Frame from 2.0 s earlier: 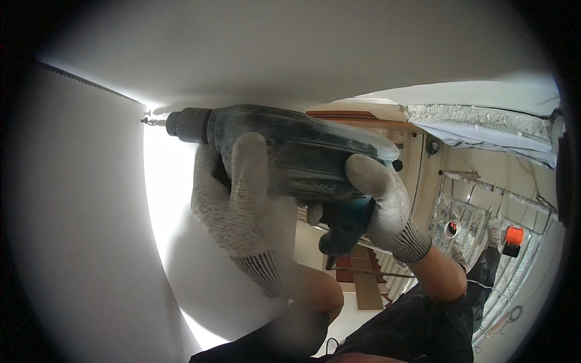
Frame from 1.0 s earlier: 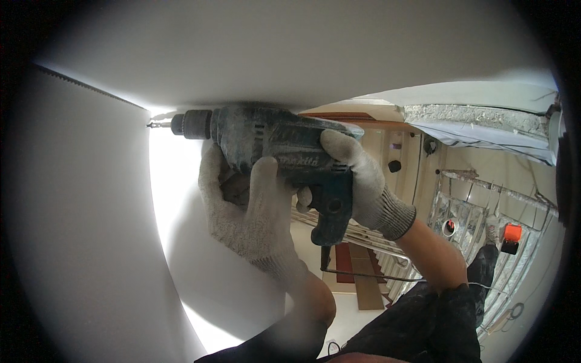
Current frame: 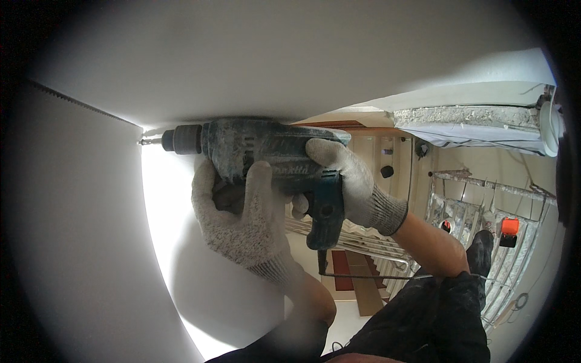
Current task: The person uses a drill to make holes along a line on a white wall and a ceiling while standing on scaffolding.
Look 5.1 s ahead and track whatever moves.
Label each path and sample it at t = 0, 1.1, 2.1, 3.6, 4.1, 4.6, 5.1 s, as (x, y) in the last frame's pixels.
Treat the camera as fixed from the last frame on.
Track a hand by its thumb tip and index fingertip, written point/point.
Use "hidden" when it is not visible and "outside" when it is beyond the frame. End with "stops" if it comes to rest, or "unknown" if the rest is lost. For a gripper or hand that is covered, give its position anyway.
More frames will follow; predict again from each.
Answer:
teal corded power drill: (270, 159) (269, 160) (270, 159) (266, 154) (262, 154) (253, 139) (253, 134)
left hand: (257, 163)/(209, 169) (254, 168)/(210, 173) (254, 164)/(208, 167) (239, 166)/(209, 162) (224, 176)/(194, 168) (248, 153)/(217, 141) (236, 155)/(207, 141)
right hand: (309, 144)/(293, 152) (305, 142)/(290, 149) (304, 141)/(297, 149) (298, 148)/(297, 144) (288, 165)/(278, 153) (271, 146)/(270, 131) (283, 145)/(268, 145)

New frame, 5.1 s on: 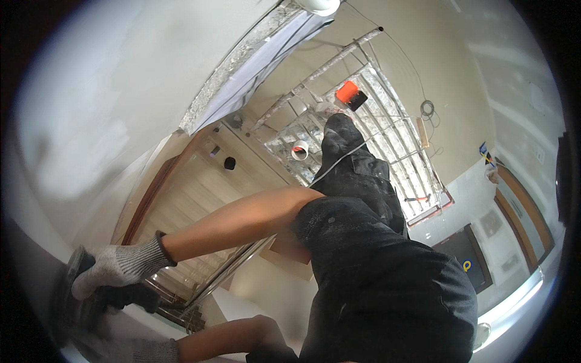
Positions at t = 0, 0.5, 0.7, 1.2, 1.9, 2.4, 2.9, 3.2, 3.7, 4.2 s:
teal corded power drill: (77, 299) (84, 302) (88, 303) (92, 304) (89, 306) (87, 306) stops
left hand: (89, 318)/(77, 324) (91, 332)/(75, 340) (87, 334)/(75, 340) (85, 334)/(85, 337) (99, 330)/(83, 339) (90, 338)/(83, 341) (92, 346)/(87, 341) (93, 336)/(82, 342) (108, 336)/(83, 339) (107, 333)/(83, 347)
right hand: (81, 297)/(85, 297) (91, 297)/(90, 295) (91, 294)/(91, 290) (94, 287)/(97, 268) (95, 301)/(89, 285) (93, 305)/(88, 289) (94, 306)/(89, 294) (92, 305)/(88, 295) (95, 313)/(89, 299) (97, 319)/(95, 306)

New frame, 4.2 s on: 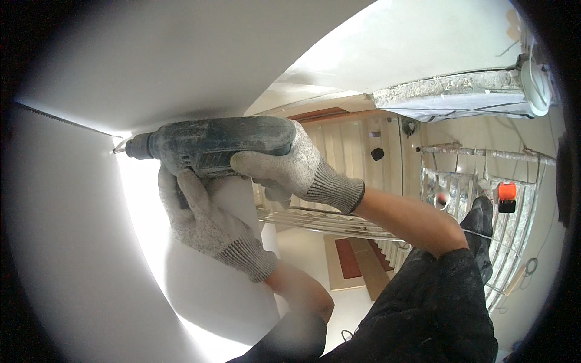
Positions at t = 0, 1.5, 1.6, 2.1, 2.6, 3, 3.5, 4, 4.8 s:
teal corded power drill: (220, 146) (233, 148) (238, 153) (358, 197) (407, 198) (425, 201) (447, 232) (448, 253) (463, 275)
left hand: (214, 177)/(163, 161) (182, 171)/(170, 157) (181, 166)/(169, 153) (137, 157)/(138, 131) (127, 155)/(129, 128) (124, 146)/(120, 119) (317, 213)/(294, 176) (430, 240)/(439, 240) (455, 251)/(462, 257)
right hand: (232, 161)/(231, 149) (246, 176)/(245, 153) (265, 174)/(262, 153) (382, 217)/(368, 193) (428, 216)/(412, 199) (439, 215)/(433, 205) (451, 244)/(448, 236) (442, 273)/(445, 262) (459, 289)/(469, 272)

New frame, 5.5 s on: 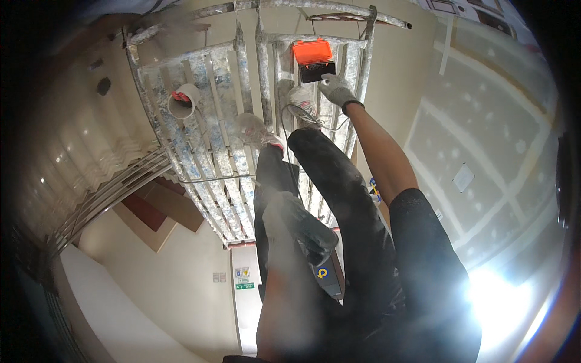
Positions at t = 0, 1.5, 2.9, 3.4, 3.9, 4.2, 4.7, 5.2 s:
teal corded power drill: (312, 232) (310, 216) (328, 257) (299, 276) (291, 292) outside hidden hidden
left hand: (266, 197)/(281, 198) (290, 189)/(295, 189) (323, 211)/(331, 217) (308, 246)/(309, 238) (295, 263)/(292, 244) unknown
right hand: (310, 84)/(313, 76) (311, 78)/(314, 74) (306, 176)/(286, 154) (312, 223)/(288, 192) (372, 309)/(347, 231) outside/(348, 343) outside unknown

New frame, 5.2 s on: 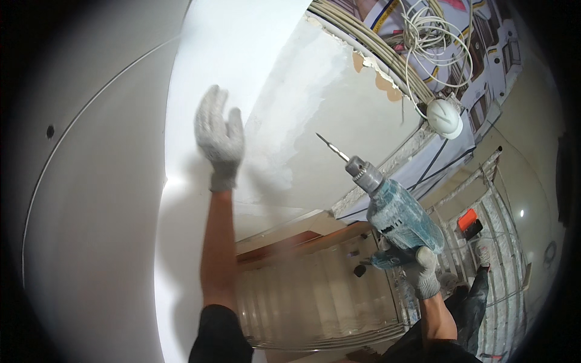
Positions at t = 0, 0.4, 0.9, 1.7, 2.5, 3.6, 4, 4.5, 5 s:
teal corded power drill: (399, 216) (356, 177) (309, 156) (248, 151) (244, 140) (241, 156) (239, 161) (234, 145) (230, 128)
black drywall screw: (322, 138) (257, 56) (218, 60) (179, 52) (188, 44) (158, 62) (152, 69) (160, 59) (168, 51)
left hand: (237, 110)/(227, 92) (215, 100)/(208, 76) (216, 106)/(196, 83) (204, 124)/(178, 111) (199, 125)/(170, 114) (200, 126)/(172, 112) (200, 125)/(172, 111) (200, 119)/(170, 105) (201, 119)/(171, 104)
right hand: (423, 251)/(401, 227) (391, 219)/(361, 196) (342, 191)/(329, 169) (289, 176)/(275, 162) (291, 161)/(275, 147) (275, 187)/(259, 167) (275, 190)/(263, 170) (264, 177)/(250, 158) (249, 165)/(243, 141)

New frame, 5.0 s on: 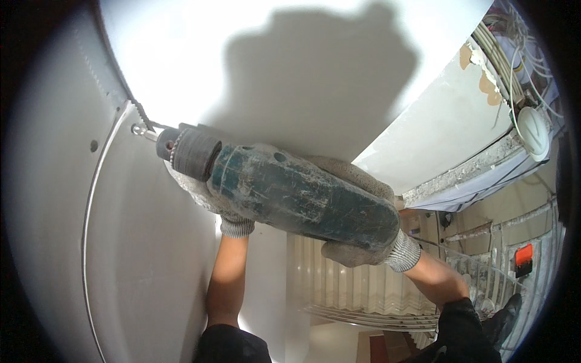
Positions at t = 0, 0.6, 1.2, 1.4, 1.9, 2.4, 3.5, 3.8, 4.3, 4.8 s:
teal corded power drill: (290, 192) (293, 186) (290, 189) (296, 191) (456, 285) (483, 304) (514, 323) hidden (518, 320) (515, 322)
left hand: (247, 158)/(199, 144) (253, 165)/(207, 150) (258, 169)/(219, 149) (259, 166)/(220, 144) (262, 153)/(220, 128) (258, 228)/(172, 205) (512, 276)/(513, 270) (519, 271)/(519, 269) stops
right hand: (317, 257)/(310, 216) (322, 252)/(315, 202) (313, 245)/(310, 195) (322, 253)/(323, 194) (458, 306)/(452, 290) (488, 311)/(483, 306) (502, 338)/(504, 332) (511, 336)/(512, 333) (505, 336)/(505, 331) (502, 339)/(502, 333)

